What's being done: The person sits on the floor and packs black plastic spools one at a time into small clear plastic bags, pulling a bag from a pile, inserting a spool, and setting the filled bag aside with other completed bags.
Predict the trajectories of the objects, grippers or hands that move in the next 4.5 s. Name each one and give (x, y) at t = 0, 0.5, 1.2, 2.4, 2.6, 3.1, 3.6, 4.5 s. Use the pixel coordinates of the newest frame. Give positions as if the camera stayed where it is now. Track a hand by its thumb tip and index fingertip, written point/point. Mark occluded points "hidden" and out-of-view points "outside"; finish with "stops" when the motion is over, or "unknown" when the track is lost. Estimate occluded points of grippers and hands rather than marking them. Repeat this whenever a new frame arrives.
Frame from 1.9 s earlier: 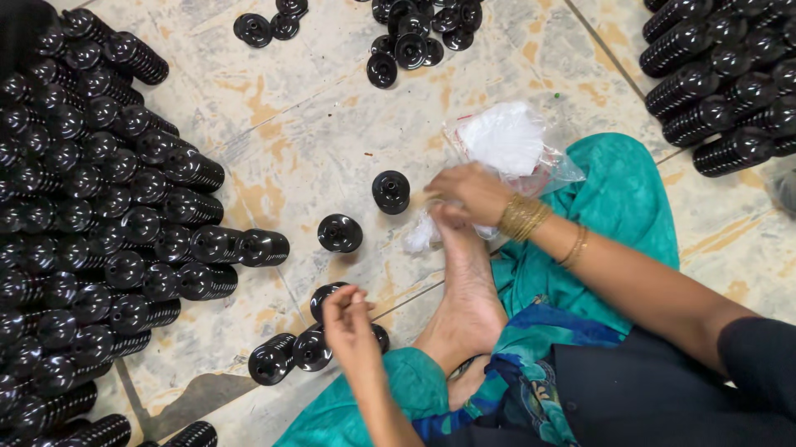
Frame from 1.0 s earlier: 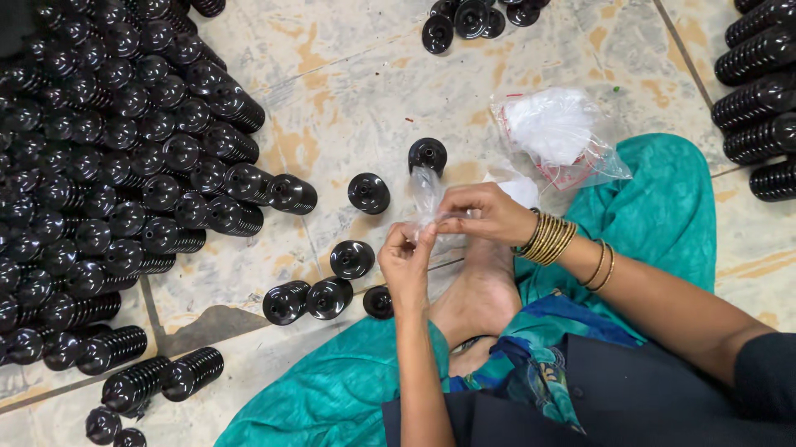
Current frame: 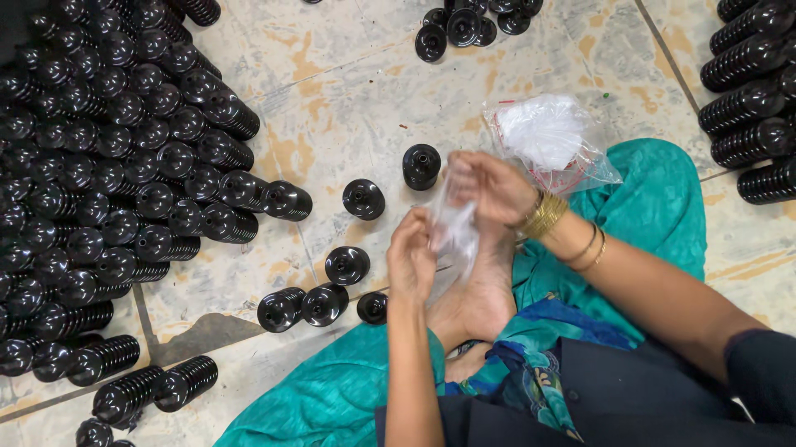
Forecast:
black ribbed plastic spool: (420, 166) (420, 166) (420, 200) (438, 230) (432, 245) (410, 262) (435, 277) (406, 288)
small clear plastic bag: (453, 230) (436, 188) (440, 219) (441, 240) (431, 246) (414, 262) (434, 280) (408, 283)
left hand: (418, 224)/(428, 220) (403, 174)/(403, 175) (396, 202)/(393, 204) (415, 258)/(409, 241) (405, 260)/(402, 252) (396, 269)/(389, 266) (408, 280)/(399, 282) (410, 287)/(394, 300)
right hand: (465, 161)/(461, 172) (433, 149)/(423, 146) (426, 176)/(420, 179) (464, 222)/(452, 224) (451, 229)/(443, 228) (436, 245)/(430, 245) (450, 264)/(423, 263) (425, 286)/(406, 264)

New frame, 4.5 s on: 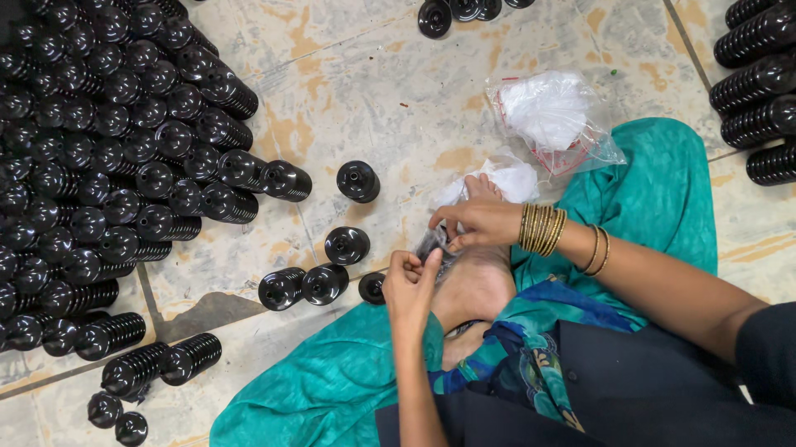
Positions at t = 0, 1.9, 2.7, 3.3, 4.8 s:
black ribbed plastic spool: (434, 253) (420, 242) (395, 227) (398, 214) (448, 250)
small clear plastic bag: (434, 251) (425, 241) (395, 223) (401, 212) (442, 247)
right hand: (451, 255)/(432, 233) (429, 223)/(424, 221) (417, 230)/(401, 199) (453, 202)/(440, 197) (451, 214)/(446, 218)

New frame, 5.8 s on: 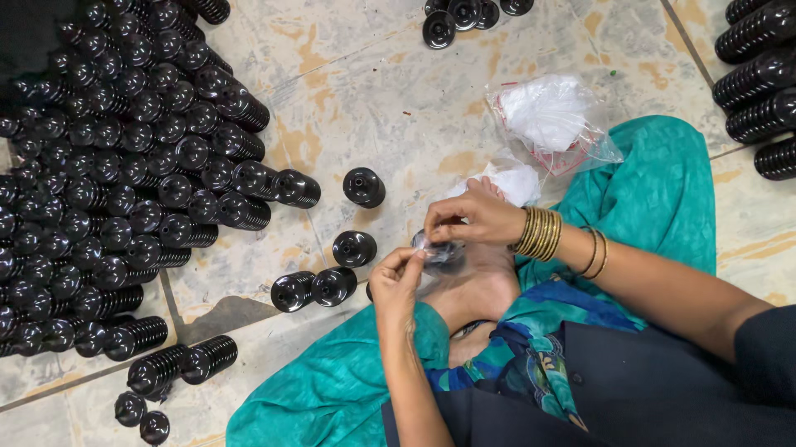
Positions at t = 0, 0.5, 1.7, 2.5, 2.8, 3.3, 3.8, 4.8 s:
black ribbed plastic spool: (439, 252) (432, 247) (434, 256) (421, 281) (430, 270) (417, 232) (439, 330) (458, 284)
small clear plastic bag: (437, 252) (430, 248) (431, 257) (421, 274) (429, 264) (419, 236) (439, 313) (455, 282)
left hand: (424, 253)/(428, 254) (420, 253)/(424, 254) (421, 258)/(424, 262) (411, 258)/(413, 256) (424, 261)/(425, 262) (393, 259)/(392, 257) (401, 252)/(401, 258) (424, 250)/(431, 249)
right hand: (432, 245)/(428, 241) (430, 252)/(420, 240) (434, 261)/(415, 239) (428, 272)/(408, 244) (430, 267)/(412, 248) (466, 242)/(454, 241) (468, 227)/(461, 232) (450, 267)/(452, 262)

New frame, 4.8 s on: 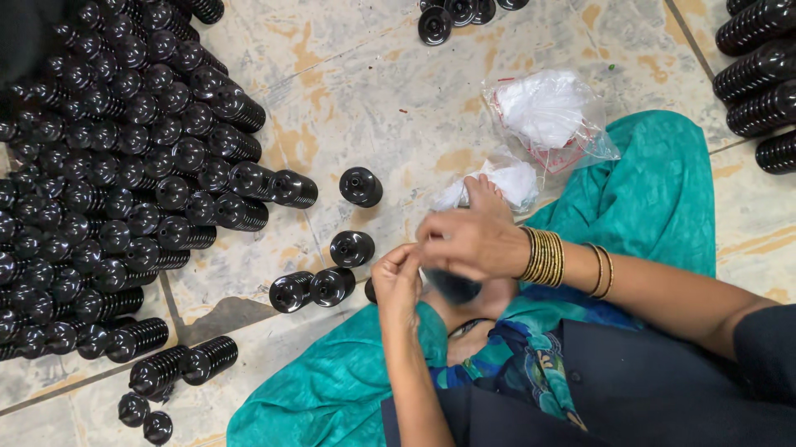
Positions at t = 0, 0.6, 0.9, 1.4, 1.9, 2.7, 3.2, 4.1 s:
black ribbed plastic spool: (453, 281) (434, 264) (425, 255) (418, 265) (431, 272) (408, 251) (404, 256) (432, 268)
small clear plastic bag: (450, 278) (432, 261) (424, 255) (418, 263) (430, 267) (408, 250) (404, 258) (427, 268)
left hand: (419, 246)/(425, 244) (418, 251)/(424, 255) (419, 255)/(423, 257) (412, 257)/(417, 261) (422, 258)/(419, 256) (404, 252)/(407, 254) (388, 258)/(387, 259) (416, 265)/(417, 263)
right hand: (444, 263)/(446, 258) (429, 252)/(420, 243) (432, 257)/(429, 249) (423, 263)/(414, 250) (435, 258)/(433, 253) (424, 259)/(420, 250) (434, 272)/(439, 263) (426, 262)/(417, 251)

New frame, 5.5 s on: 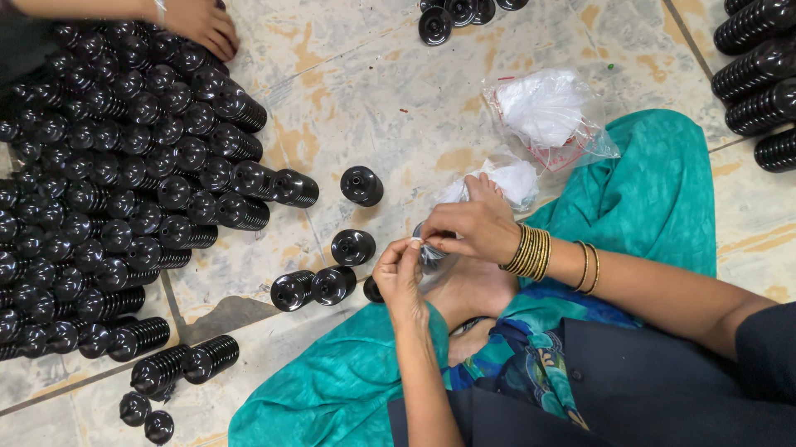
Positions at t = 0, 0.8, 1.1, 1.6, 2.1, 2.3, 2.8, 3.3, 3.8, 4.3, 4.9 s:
black ribbed plastic spool: (430, 248) (437, 254) (439, 254) (629, 160) outside hidden hidden hidden hidden hidden hidden
small clear plastic bag: (429, 250) (435, 252) (437, 251) (632, 161) outside hidden hidden hidden hidden hidden hidden
bundle of small plastic bags: (498, 183) (498, 183) (498, 183) (498, 183) (498, 183) (498, 183) (498, 183) (474, 147) (481, 135) (443, 200) (433, 228)
left hand: (414, 243)/(415, 241) (424, 249)/(422, 249) (423, 248)/(423, 251) (420, 242)/(412, 243) (452, 174)/(460, 171) (492, 192)/(478, 171) (382, 227)/(374, 220) (364, 207)/(360, 205) (408, 190)/(394, 182) (426, 165)/(422, 158) (401, 172)/(397, 172)
right hand: (431, 245)/(432, 235) (437, 250)/(443, 242) (437, 255)/(445, 246) (447, 261)/(460, 249) outside outside (538, 146)/(522, 126) (462, 120)/(461, 117) (456, 116)/(457, 103) (431, 139)/(419, 131) (415, 167)/(416, 155)

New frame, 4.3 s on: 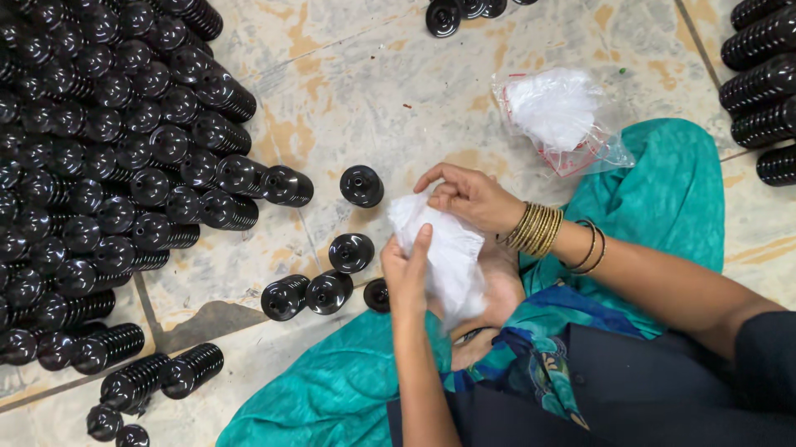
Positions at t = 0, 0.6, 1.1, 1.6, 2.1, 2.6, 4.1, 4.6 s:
bundle of small plastic bags: (442, 255) (431, 281) (435, 284) (431, 281) (436, 287) (433, 287) (435, 272) (424, 219)
small clear plastic bag: hidden hidden hidden hidden (446, 245) (432, 251) (437, 204) (392, 187)
left hand: (428, 228)/(423, 215) (403, 231)/(398, 229) (410, 230)/(406, 241) (409, 228)/(402, 245) (413, 242)/(402, 239) (411, 239)/(407, 240) (401, 224)/(406, 215) (370, 192)/(361, 192)
right hand: (433, 203)/(421, 192) (419, 234)/(419, 217) (429, 243)/(430, 235) (428, 231)/(424, 228) (429, 216)/(426, 217) (429, 232)/(420, 225) (440, 159)/(418, 167) (375, 153)/(346, 143)

